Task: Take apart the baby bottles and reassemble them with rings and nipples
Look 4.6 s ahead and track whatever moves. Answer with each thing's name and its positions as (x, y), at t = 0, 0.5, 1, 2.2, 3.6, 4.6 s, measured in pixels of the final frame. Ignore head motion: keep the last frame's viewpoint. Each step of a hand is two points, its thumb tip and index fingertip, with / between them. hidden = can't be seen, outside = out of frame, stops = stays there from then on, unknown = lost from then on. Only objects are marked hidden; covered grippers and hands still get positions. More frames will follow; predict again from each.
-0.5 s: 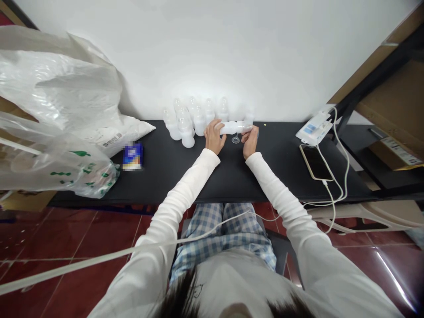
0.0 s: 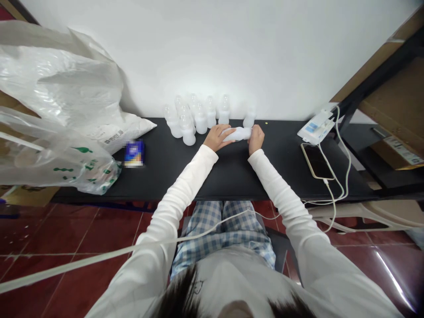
translucent baby bottle body: (233, 134) (228, 136) (219, 134) hidden (230, 125) (244, 121)
white screw ring with nipple: (247, 133) (242, 137) (234, 134) (240, 128) (231, 142) (235, 141)
left hand: (236, 141)/(233, 131) (228, 131)/(227, 132) (209, 119)/(217, 129) unknown
right hand: (257, 122)/(249, 130) (249, 125)/(245, 137) (234, 131)/(237, 132) (245, 134)/(240, 131) (231, 138)/(228, 129) (247, 126)/(241, 118)

